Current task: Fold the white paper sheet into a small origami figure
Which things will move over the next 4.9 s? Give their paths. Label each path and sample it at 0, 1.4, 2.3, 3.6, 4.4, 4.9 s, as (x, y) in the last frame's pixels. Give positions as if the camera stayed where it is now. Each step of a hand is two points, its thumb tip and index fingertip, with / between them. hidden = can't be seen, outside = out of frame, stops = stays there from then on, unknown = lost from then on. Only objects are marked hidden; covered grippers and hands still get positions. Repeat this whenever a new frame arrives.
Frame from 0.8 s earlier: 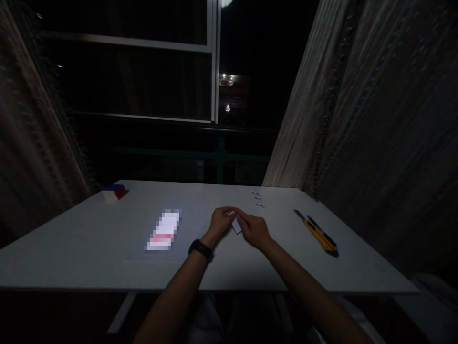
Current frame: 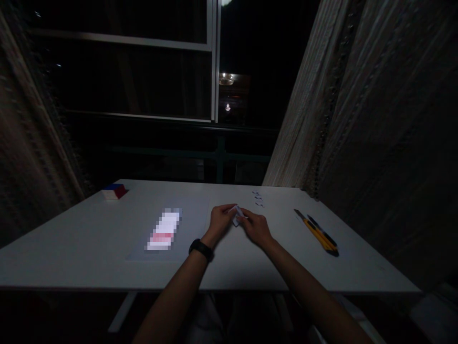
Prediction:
left hand: (238, 210)/(237, 205) (238, 210)/(238, 206) (236, 213)/(238, 209) (237, 219)/(237, 216) stops

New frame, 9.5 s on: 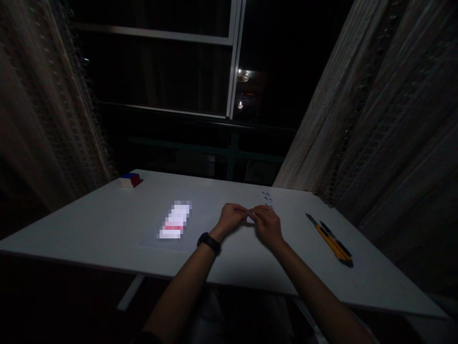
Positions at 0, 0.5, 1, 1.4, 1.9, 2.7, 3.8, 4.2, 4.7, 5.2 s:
small folded white paper: (251, 218) (251, 220) (253, 221) (256, 228) (254, 224) (253, 221) (257, 231) (258, 233) (255, 234) (251, 229)
left hand: (250, 214)/(250, 214) (250, 215)/(250, 214) (250, 218)/(250, 216) (252, 221)/(250, 221) (249, 219)/(251, 217) (246, 219)/(247, 216) (252, 224)/(250, 221) (258, 224)/(252, 228) (256, 220)/(250, 224) (253, 215)/(249, 220)
right hand: (252, 215)/(247, 213) (254, 214)/(250, 214) (253, 214)/(253, 217) (255, 216)/(256, 224) (253, 217)/(252, 223) (264, 228)/(251, 218) (254, 221)/(256, 226) stops

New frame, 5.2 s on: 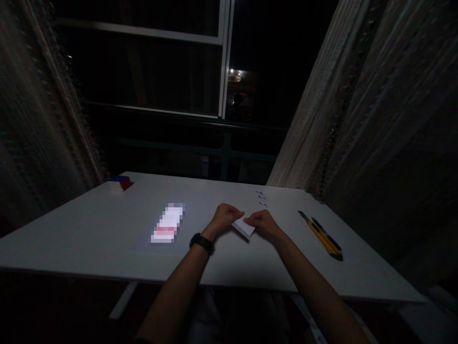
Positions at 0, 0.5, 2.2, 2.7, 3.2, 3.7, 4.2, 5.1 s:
small folded white paper: (243, 227) (241, 225) (246, 210) (247, 210) (246, 217) stops
left hand: (245, 214)/(241, 219) (243, 211)/(239, 217) (243, 208)/(245, 208) (245, 208)/(245, 206) (245, 211)/(246, 211) (248, 214)/(245, 217) stops
right hand: (245, 220)/(248, 226) (247, 220)/(249, 226) (251, 209)/(254, 215) (249, 210)/(250, 206) (248, 213)/(253, 215) (250, 213)/(256, 216) (248, 213)/(253, 218) (248, 213)/(250, 217)

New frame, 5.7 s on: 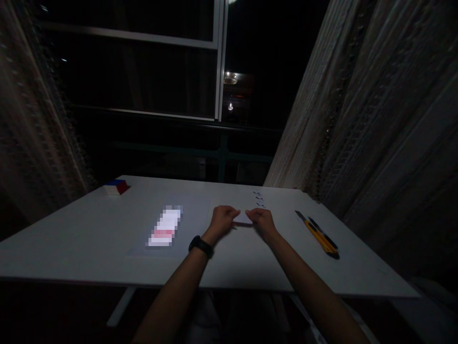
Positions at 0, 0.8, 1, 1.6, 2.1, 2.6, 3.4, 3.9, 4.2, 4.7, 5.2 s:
left hand: (241, 211)/(239, 217) (241, 212)/(239, 219) (242, 213)/(239, 219) (243, 217)/(240, 223) (240, 208)/(238, 215) (237, 206)/(237, 204) (239, 213)/(237, 206) (239, 209)/(238, 207) (236, 208)/(235, 206) (235, 208)/(238, 205) (238, 208)/(236, 210)
right hand: (246, 212)/(248, 218) (249, 208)/(251, 217) (249, 207)/(252, 215) (247, 209)/(250, 218) (251, 208)/(250, 214) (243, 215)/(242, 210) (249, 211)/(247, 206) (242, 215)/(241, 208) (248, 211)/(242, 210) (246, 210)/(246, 209) (247, 209)/(247, 211)

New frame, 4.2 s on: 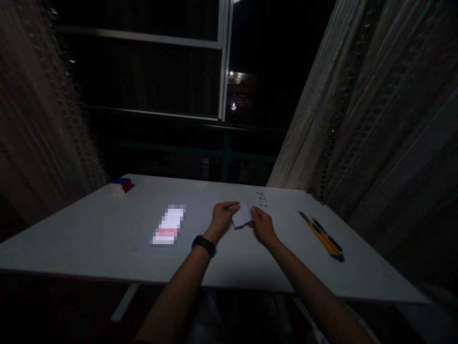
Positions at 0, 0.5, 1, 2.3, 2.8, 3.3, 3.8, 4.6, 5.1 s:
small folded white paper: (242, 215) (244, 215) (245, 215) (244, 207) (249, 226) (255, 224) (249, 226) (248, 217) (244, 224)
left hand: (241, 207)/(239, 205) (239, 207)/(242, 204) (242, 207)/(240, 209) (237, 204)/(235, 205) (243, 217)/(239, 219) (239, 214)/(241, 207) (239, 210)/(240, 207) (248, 218)/(246, 212) (243, 215)/(236, 222)
right hand: (252, 210)/(246, 209) (250, 209)/(249, 208) (251, 208)/(251, 211) (253, 211)/(255, 208) (249, 220)/(248, 216) (257, 218)/(254, 212) (256, 220)/(251, 216) (254, 210)/(251, 206) (246, 222)/(244, 209)

